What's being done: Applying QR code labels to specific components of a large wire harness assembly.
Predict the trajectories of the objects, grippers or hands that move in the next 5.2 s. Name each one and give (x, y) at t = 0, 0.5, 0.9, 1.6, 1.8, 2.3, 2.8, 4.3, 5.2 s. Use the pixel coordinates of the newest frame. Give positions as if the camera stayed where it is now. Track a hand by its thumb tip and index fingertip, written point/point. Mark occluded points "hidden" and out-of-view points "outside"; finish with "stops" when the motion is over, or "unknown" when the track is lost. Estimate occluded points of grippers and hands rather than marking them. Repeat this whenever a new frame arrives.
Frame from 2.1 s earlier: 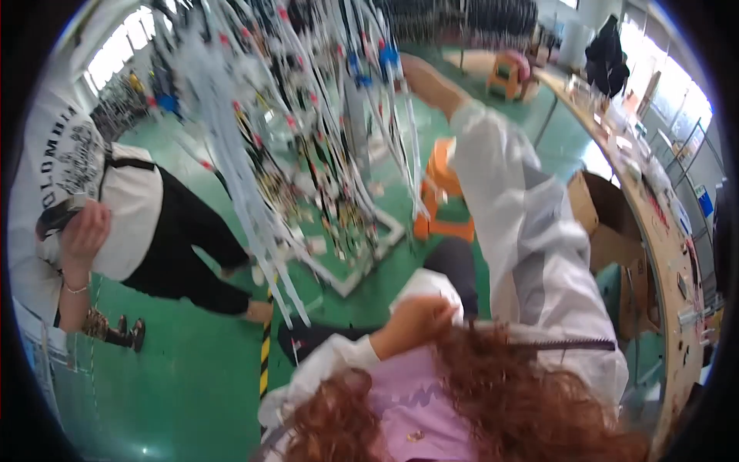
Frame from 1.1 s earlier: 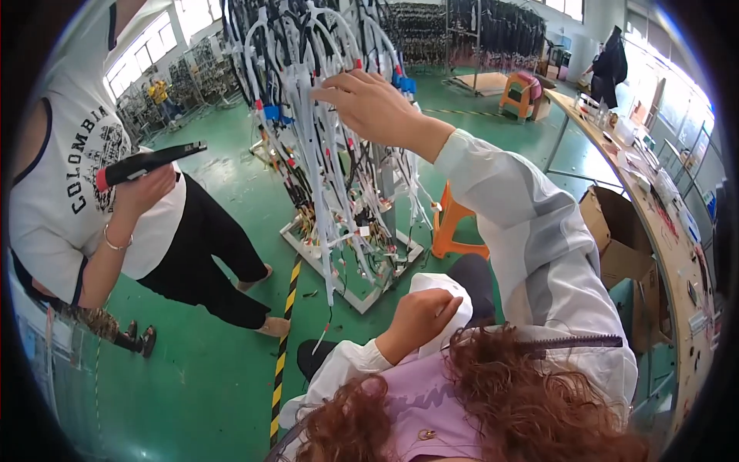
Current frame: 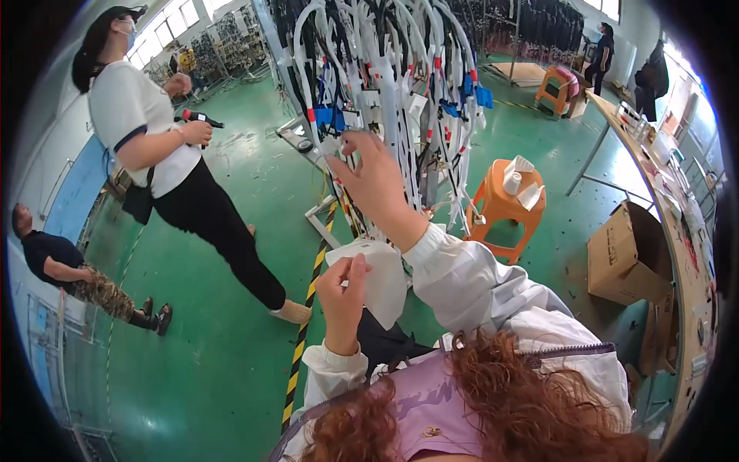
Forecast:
white QR label backing sheet: (379, 277) (402, 243) (397, 210) (407, 206) (412, 216) (420, 212) (405, 215) (447, 254) (446, 229)
wire harness with white and blue connectors: (331, 146) (362, 190) (355, 211) (389, 199) (395, 203) (397, 201) (388, 175) (418, 203) (417, 185)
left hand: (360, 257)/(365, 270) (333, 221)/(360, 217) (324, 197)/(352, 213) (381, 185)/(373, 195) (393, 195)/(377, 197) (394, 196)/(382, 190) (385, 179)/(386, 164) (410, 211)/(421, 182) (438, 198)/(427, 179)
right hand: (335, 160)/(347, 140) (381, 184)/(380, 186) (439, 174)/(427, 202) (414, 189)/(416, 177) (420, 184)/(423, 181) (422, 163)/(416, 162) (419, 173)/(415, 166) (441, 184)/(445, 172) (453, 184)/(460, 179)

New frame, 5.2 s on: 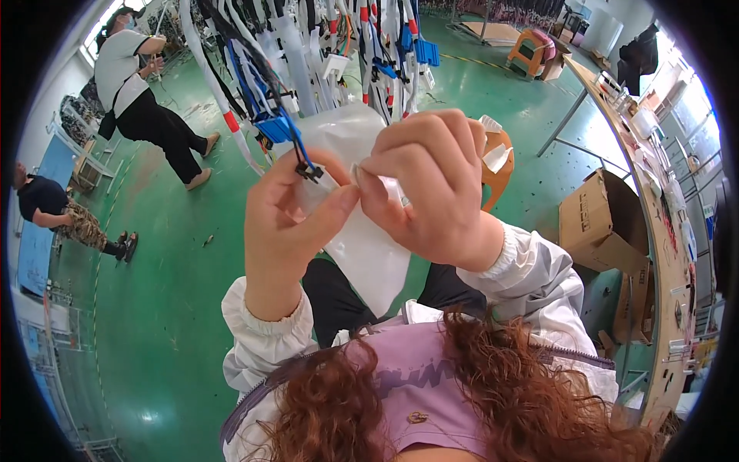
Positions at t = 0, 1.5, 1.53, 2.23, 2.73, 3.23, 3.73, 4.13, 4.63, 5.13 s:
white QR label backing sheet: (364, 231) (360, 239) (360, 239) (360, 243) (350, 233) (337, 217) (360, 189) (373, 221) (370, 198) (376, 200)
wire harness with white and blue connectors: (320, 180) (310, 171) (310, 172) (308, 174) (299, 168) (317, 153) (305, 131) (306, 168) (304, 178) (315, 184)
left hand: (352, 191)/(338, 167) (340, 179)/(332, 162) (341, 179)/(333, 162) (340, 186)/(334, 164) (327, 185)/(325, 162) (342, 171)/(342, 158) (328, 146)/(332, 130) (296, 181)/(326, 158) (272, 196)/(325, 148) (270, 200)/(332, 138)
right hand: (376, 169)/(381, 166) (375, 181)/(383, 169) (376, 182)/(382, 169) (380, 182)/(373, 176) (363, 165)/(360, 165) (376, 137)/(355, 159) (379, 117)/(373, 119) (358, 163)/(343, 130) (344, 169)/(346, 160) (356, 173)/(359, 168)

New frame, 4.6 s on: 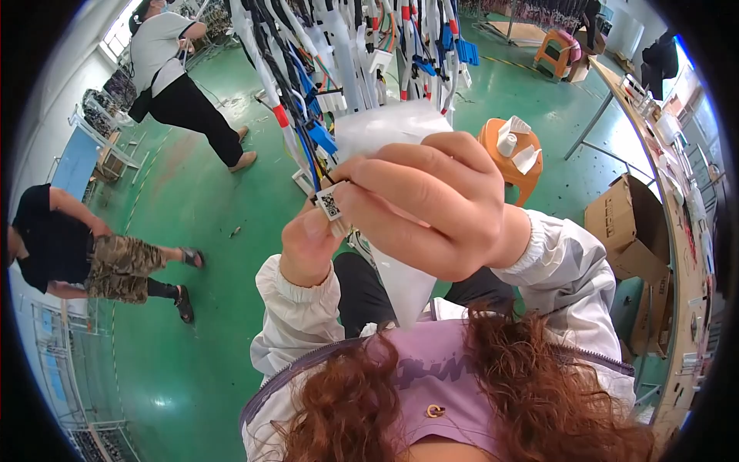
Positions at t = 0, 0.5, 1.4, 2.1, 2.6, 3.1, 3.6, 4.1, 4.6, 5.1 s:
white QR label backing sheet: (398, 225) (404, 227) (362, 216) (391, 223) (350, 223) (297, 263) (341, 237) (365, 201) (357, 190) (355, 227)
wire harness with white and blue connectors: (331, 207) (343, 213) (300, 199) (313, 179) (295, 199) (245, 233) hidden hidden hidden hidden
wire harness with white and blue connectors: hidden hidden hidden hidden hidden (302, 124) (316, 196) (321, 210) (322, 218) (325, 216)
left hand: (298, 222)/(353, 170) (296, 228)/(361, 159) (317, 202)/(331, 209) (327, 200)/(340, 175) (289, 190)/(321, 224) (235, 215)/(265, 263) (307, 216)/(321, 223) (333, 217)/(346, 225) (337, 222)/(348, 216) (339, 216)/(343, 210)
right hand: (373, 200)/(375, 195) (385, 205)/(388, 204) (429, 157)/(399, 139) (315, 194)/(323, 166) (344, 141)/(348, 135) (313, 169)/(322, 140) (329, 200)/(324, 182) (371, 169)/(367, 115) (378, 181)/(368, 133) (365, 180)/(362, 166)

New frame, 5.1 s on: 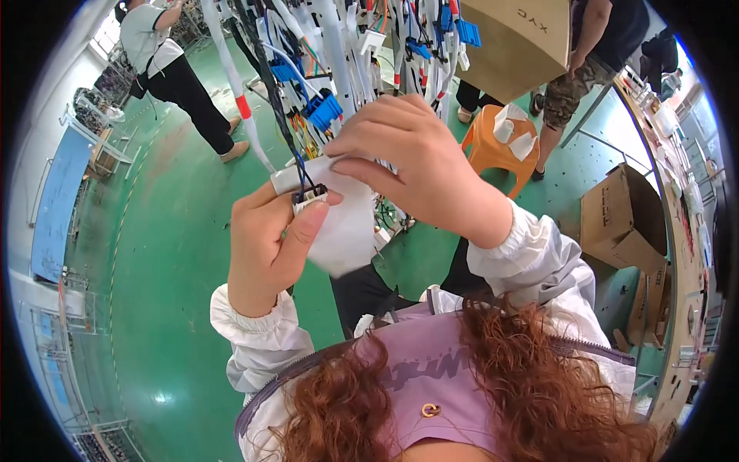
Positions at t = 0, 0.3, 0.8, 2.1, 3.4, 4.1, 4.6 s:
white QR label backing sheet: (342, 214) (343, 201) (388, 239) (386, 227) (383, 225) (193, 278) (182, 286)
wire harness with white and blue connectors: (311, 203) (317, 208) (350, 194) (361, 195) (352, 194) (138, 287) (133, 266)
left hand: (324, 203)/(329, 196) (329, 212)/(330, 199) (358, 212)/(378, 206) (364, 222)/(392, 190) (366, 219)/(388, 180) (123, 276)/(162, 302) (124, 265)/(164, 291)
right hand: (352, 164)/(348, 148) (359, 156)/(355, 152) (395, 182)/(391, 154) (378, 190)/(365, 186) (386, 244)/(374, 186) (343, 134)/(324, 102) (252, 137)/(236, 139)

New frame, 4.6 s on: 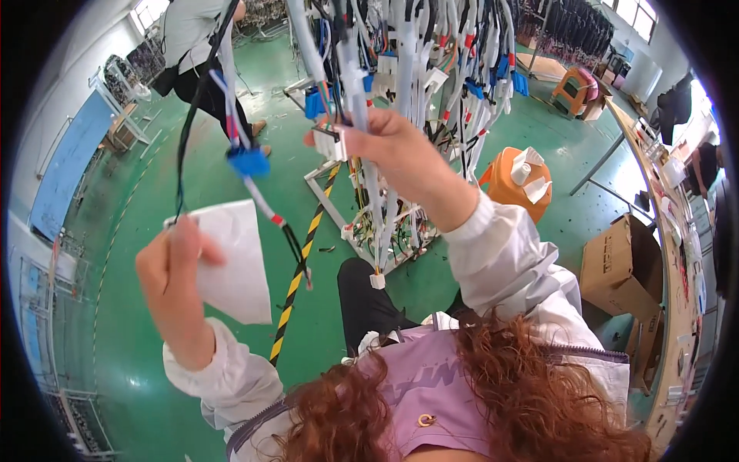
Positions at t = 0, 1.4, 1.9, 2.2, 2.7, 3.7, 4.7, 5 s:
white QR label backing sheet: (233, 260) (422, 211) (427, 196) (402, 196) (214, 252) (257, 219) (463, 166) (463, 177)
wire harness with white and blue connectors: (179, 229) (358, 181) (368, 177) (326, 190) (126, 215) (205, 168) hidden hidden
wire harness with white and blue connectors: (330, 143) (388, 197) (394, 193) (352, 205) (143, 239) (225, 180) hidden hidden
wire harness with white and blue connectors: hidden hidden hidden hidden hidden (427, 133) (436, 196) (434, 190)
left hand: (176, 223)/(207, 263) (377, 200)/(395, 193) (390, 197)/(406, 199) (346, 212)/(356, 206) (130, 249)/(143, 232) (206, 183)/(218, 182) (447, 212)/(458, 201) (438, 199)/(451, 204)
right hand: (334, 134)/(314, 133) (455, 175)/(437, 178) (454, 226)/(446, 202) (430, 181)/(433, 165) (411, 134)/(398, 113) (422, 58)/(421, 63) (494, 197)/(505, 166) (486, 214)/(493, 195)

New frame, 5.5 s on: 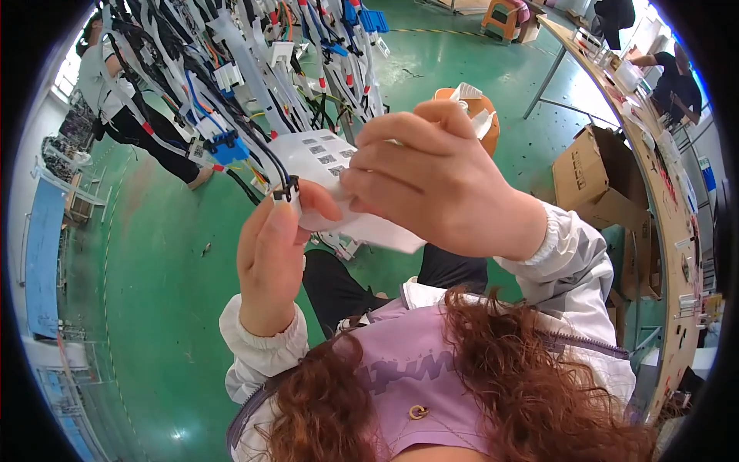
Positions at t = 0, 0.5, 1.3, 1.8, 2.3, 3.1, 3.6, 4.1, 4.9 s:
white QR label backing sheet: (329, 185) (361, 211) (318, 160) (317, 160) (304, 154) (170, 270) (180, 256) (295, 269) (332, 120)
wire harness with white and blue connectors: (286, 200) (306, 210) (332, 199) (332, 208) (303, 197) (147, 306) (153, 281) hidden hidden
wire harness with white and blue connectors: hidden hidden hidden hidden hidden hidden hidden (300, 114) (275, 151)
left hand: (276, 204)/(323, 204) (335, 224)/(331, 213) (360, 205)/(346, 190) (361, 210)/(348, 190) (337, 226)/(332, 176) (128, 318)/(163, 315) (129, 288)/(166, 291) (295, 284)/(297, 297) (248, 155)/(292, 174)
right hand: (379, 200)/(367, 186) (359, 147)/(365, 145) (361, 211)/(350, 201) (376, 217)/(361, 205) (360, 293)/(334, 194) (260, 89)/(243, 79) (211, 110)/(214, 80) (301, 97)/(274, 79) (371, 117)/(354, 78)

